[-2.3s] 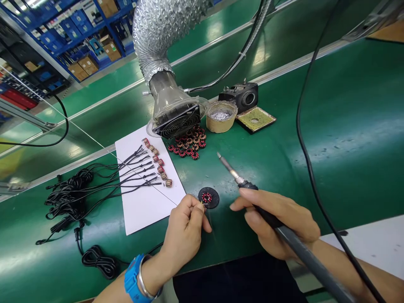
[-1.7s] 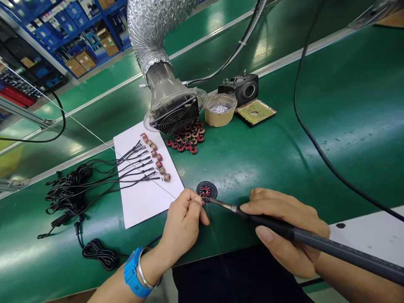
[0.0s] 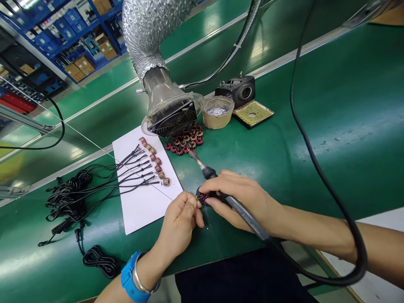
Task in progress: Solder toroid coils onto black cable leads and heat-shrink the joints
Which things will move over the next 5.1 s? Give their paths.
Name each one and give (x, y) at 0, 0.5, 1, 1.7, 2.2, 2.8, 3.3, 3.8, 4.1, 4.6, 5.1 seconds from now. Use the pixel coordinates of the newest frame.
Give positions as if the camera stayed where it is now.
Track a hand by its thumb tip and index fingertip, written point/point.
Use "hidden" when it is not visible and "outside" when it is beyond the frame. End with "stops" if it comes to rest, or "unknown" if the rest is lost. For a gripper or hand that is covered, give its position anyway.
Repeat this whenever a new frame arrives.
soldering iron: (232, 202) (224, 208) (227, 211) (231, 211) (301, 211) (299, 215) (302, 226) (304, 224) (312, 196) (273, 135) (224, 199)
thin solder wire: (164, 194) (165, 194) (169, 191) (168, 190) (171, 189) (173, 189) (173, 190) (173, 189) (169, 188) (165, 191) (168, 193)
bundled black cable: (100, 261) (100, 260) (99, 259) (102, 258) (109, 256) (111, 254) (111, 254) (110, 255) (103, 261) (100, 264) (101, 260)
left hand: (196, 195)/(200, 207) (201, 202)/(205, 219) (199, 202)/(204, 213) (204, 196)/(200, 206) (202, 191)/(202, 201) (204, 191)/(203, 202) (205, 193)/(204, 202) (205, 192)/(204, 202) (201, 192)/(201, 203) (205, 202)/(198, 204) (203, 206)/(201, 192)
right hand: (212, 196)/(203, 195) (206, 200)/(194, 204) (210, 202)/(199, 202) (216, 202)/(202, 199) (263, 206)/(252, 193) (263, 208)/(248, 198) (266, 219)/(250, 206) (267, 215)/(251, 202) (269, 189)/(257, 174) (248, 129)/(239, 116) (210, 197)/(204, 198)

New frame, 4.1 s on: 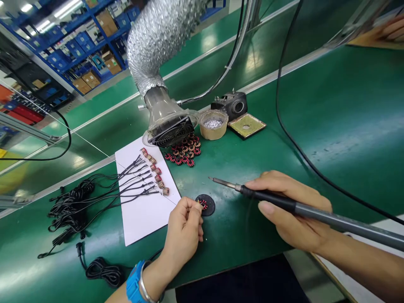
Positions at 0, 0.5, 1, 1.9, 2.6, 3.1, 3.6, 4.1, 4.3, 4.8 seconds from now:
soldering iron: (295, 207) (263, 148) (221, 209) (227, 192) (229, 201) (228, 198) stops
red toroid coil: (203, 205) (202, 205) (201, 209) (216, 202) (218, 204) (219, 205) (220, 203) (216, 201) (218, 206) (217, 206)
bundled black cable: (104, 272) (101, 275) (101, 272) (95, 275) (99, 269) stops
left hand: (199, 202)/(200, 213) (203, 213)/(197, 214) (202, 217)/(200, 202) (201, 217)/(203, 214) (202, 220)/(207, 216) (202, 219)/(206, 217) (200, 218)/(204, 215) (198, 217)/(202, 213) (198, 215)/(201, 213) (199, 217)/(202, 216)
right hand: (260, 200)/(247, 187) (241, 142)/(231, 131) (208, 208)/(202, 208) (211, 205)/(208, 196) (210, 211)/(201, 201) (213, 214)/(200, 200) (214, 212)/(200, 199) (211, 210)/(200, 200) (216, 217)/(199, 200) (209, 215)/(199, 200)

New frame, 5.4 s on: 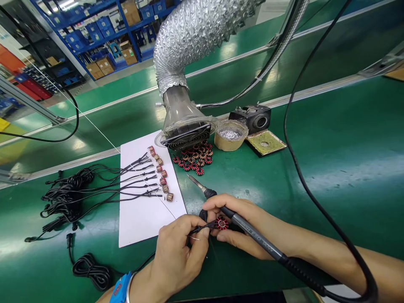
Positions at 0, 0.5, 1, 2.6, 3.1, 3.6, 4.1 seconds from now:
soldering iron: (237, 220) (238, 217) (242, 216) (193, 230) (165, 210) (261, 198) hidden
thin solder wire: (168, 209) (167, 209) (168, 209) hidden (25, 176) (119, 166) (205, 67)
red toroid coil: (222, 223) (221, 222) (224, 221) hidden hidden (161, 214) (161, 214)
bundled black cable: (92, 269) (89, 270) (87, 272) outside (30, 257) (27, 251) (27, 251)
left hand: (203, 229)/(207, 230) (202, 231)/(205, 230) (202, 229)/(204, 231) (27, 284)/(25, 272) (61, 248)/(56, 237) (71, 217)/(100, 203) (264, 84)/(253, 78)
right hand: (221, 234)/(205, 212) (221, 232)/(205, 208) (223, 228)/(209, 206) (177, 227)/(165, 226) (164, 207)/(147, 205) (248, 186)/(234, 179) unknown

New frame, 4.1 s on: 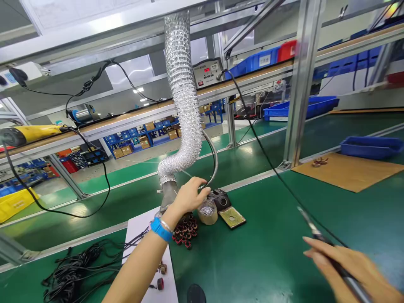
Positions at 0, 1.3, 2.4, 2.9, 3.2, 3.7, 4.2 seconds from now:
thin solder wire: (188, 174) hidden (131, 188) stops
left hand: (209, 190)/(207, 184) (139, 276)/(145, 279) (143, 265)/(148, 267) (144, 267)/(148, 271) (145, 264)/(148, 266) (144, 255)/(146, 260) (145, 251)/(148, 249)

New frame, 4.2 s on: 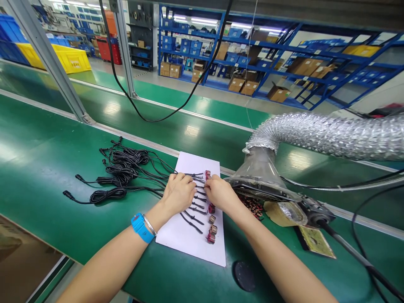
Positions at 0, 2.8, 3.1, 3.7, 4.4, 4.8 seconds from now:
yellow heat gun: hidden hidden hidden (241, 159) (236, 166) (234, 163)
left hand: (196, 188)/(196, 187) (89, 144)/(97, 147) (92, 143)/(94, 148) (195, 214)/(199, 208) (185, 217)/(192, 216) (183, 216)/(185, 219)

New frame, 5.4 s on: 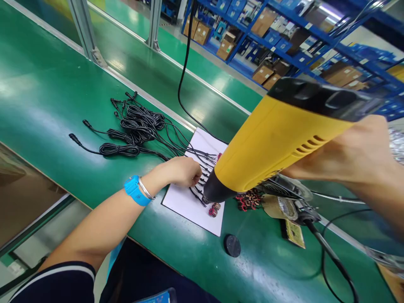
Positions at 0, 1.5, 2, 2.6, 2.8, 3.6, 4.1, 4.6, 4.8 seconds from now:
yellow heat gun: hidden (269, 136) (271, 127) (267, 130) (266, 130) (267, 122) (271, 118) (269, 120) (265, 122)
left hand: (193, 182)/(194, 184) (196, 178)/(195, 183) (194, 174)/(196, 179) (197, 177)/(198, 181) (198, 177)/(200, 182) (202, 151)/(203, 149) (203, 148)/(206, 148) stops

